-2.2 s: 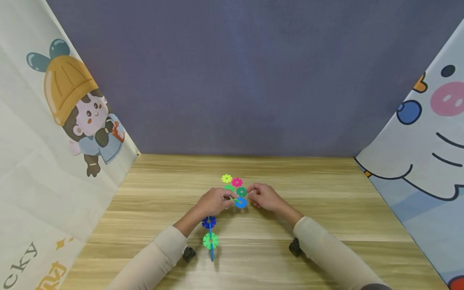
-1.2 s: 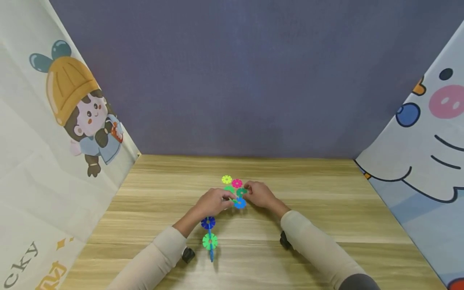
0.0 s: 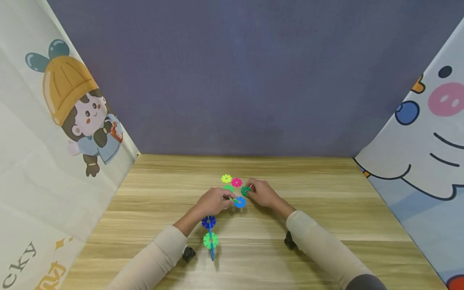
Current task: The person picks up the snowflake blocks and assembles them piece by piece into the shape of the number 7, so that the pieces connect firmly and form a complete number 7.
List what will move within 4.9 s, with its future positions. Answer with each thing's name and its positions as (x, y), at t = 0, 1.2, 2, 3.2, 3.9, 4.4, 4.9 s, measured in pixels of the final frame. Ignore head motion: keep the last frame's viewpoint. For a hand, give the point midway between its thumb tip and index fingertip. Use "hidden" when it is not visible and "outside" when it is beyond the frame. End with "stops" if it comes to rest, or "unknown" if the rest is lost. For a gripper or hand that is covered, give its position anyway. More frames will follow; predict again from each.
dark green snowflake block: (246, 191) (248, 192) (251, 198) (248, 196) (250, 197) (245, 199) (243, 203)
right hand: (249, 192) (250, 194) (253, 202) (250, 202) (252, 203) (247, 205) (246, 207)

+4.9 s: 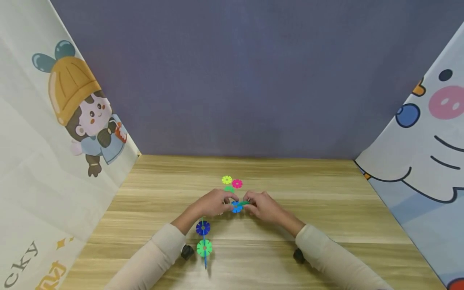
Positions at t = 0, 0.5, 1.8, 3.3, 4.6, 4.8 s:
pink snowflake block: (237, 184) (237, 184) (237, 184) (242, 187) (250, 199) (250, 200)
right hand: (246, 208) (247, 210) (242, 185) (245, 186) (251, 199) (252, 199)

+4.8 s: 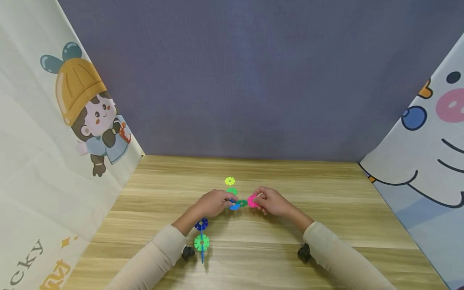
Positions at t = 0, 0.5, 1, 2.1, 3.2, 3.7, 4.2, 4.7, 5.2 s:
multicolored snowflake block chain: (202, 224) (203, 225) (203, 224) (203, 225) (192, 235) (187, 237) stops
dark green snowflake block: (242, 203) (243, 202) (243, 201) (242, 201) (231, 206) (228, 207) stops
pink snowflake block: (253, 201) (253, 202) (253, 200) (251, 201) (240, 206) (236, 208) stops
left hand: (237, 204) (238, 205) (240, 204) (240, 204) (235, 210) (231, 211) stops
right hand: (255, 201) (254, 202) (254, 200) (252, 200) (241, 204) (241, 198) (236, 195) stops

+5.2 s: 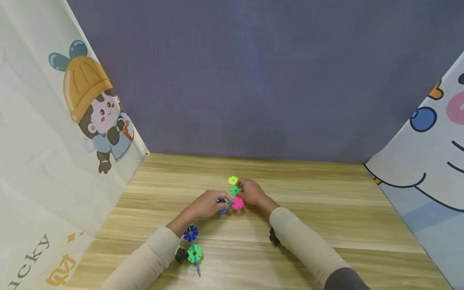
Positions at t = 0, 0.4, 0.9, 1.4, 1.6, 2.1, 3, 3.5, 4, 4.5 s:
light green snowflake block: (235, 191) (238, 191) (244, 193) (250, 197) (250, 198) (250, 197) (246, 197) (243, 196) stops
right hand: (238, 192) (242, 194) (245, 194) (251, 200) (252, 201) (252, 202) (247, 202) (247, 196) (248, 186) (243, 183)

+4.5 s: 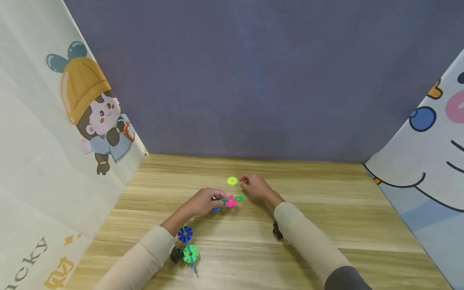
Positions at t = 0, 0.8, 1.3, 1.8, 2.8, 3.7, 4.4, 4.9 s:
multicolored snowflake block chain: (186, 234) (184, 236) (186, 236) (188, 236) (192, 236) (196, 234) (197, 234) (197, 230)
dark green snowflake block: (224, 201) (223, 202) (226, 202) (228, 202) (232, 203) (235, 202) (235, 200) (237, 198)
pink snowflake block: (231, 201) (231, 203) (232, 204) (234, 204) (237, 203) (242, 203) (242, 203) (243, 199)
light green snowflake block: (239, 198) (239, 199) (240, 200) (242, 201) (246, 200) (250, 201) (249, 200) (251, 197)
yellow snowflake block: (233, 181) (232, 181) (236, 183) (247, 186) (256, 197) stops
left hand: (228, 203) (227, 205) (228, 206) (231, 206) (234, 205) (239, 205) (240, 204) (241, 201)
right hand: (242, 184) (236, 182) (240, 185) (249, 186) (258, 197) (258, 199) (257, 197) (259, 195)

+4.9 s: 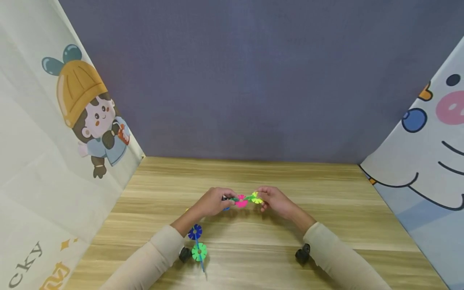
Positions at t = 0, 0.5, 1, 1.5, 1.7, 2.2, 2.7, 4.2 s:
multicolored snowflake block chain: (195, 232) (197, 218) (212, 194) (215, 193) (215, 191) (218, 184) (230, 182) (240, 185)
dark green snowflake block: (235, 199) (240, 195) (251, 189) (255, 189) (254, 191) (255, 199) (256, 210) (254, 218)
pink snowflake block: (241, 201) (248, 196) (259, 191) (262, 192) (261, 194) (261, 205) (259, 218) (255, 227)
light green snowflake block: (249, 198) (256, 195) (267, 192) (271, 194) (269, 197) (268, 210) (263, 226) (254, 235)
yellow snowflake block: (257, 197) (264, 195) (274, 194) (278, 198) (277, 200) (274, 216) (265, 234) (255, 245)
left hand: (239, 202) (229, 192) (218, 190) (215, 190) (215, 188) (221, 180) (231, 179) (242, 182)
right hand: (257, 196) (265, 193) (277, 194) (281, 197) (280, 199) (278, 218) (269, 237) (260, 247)

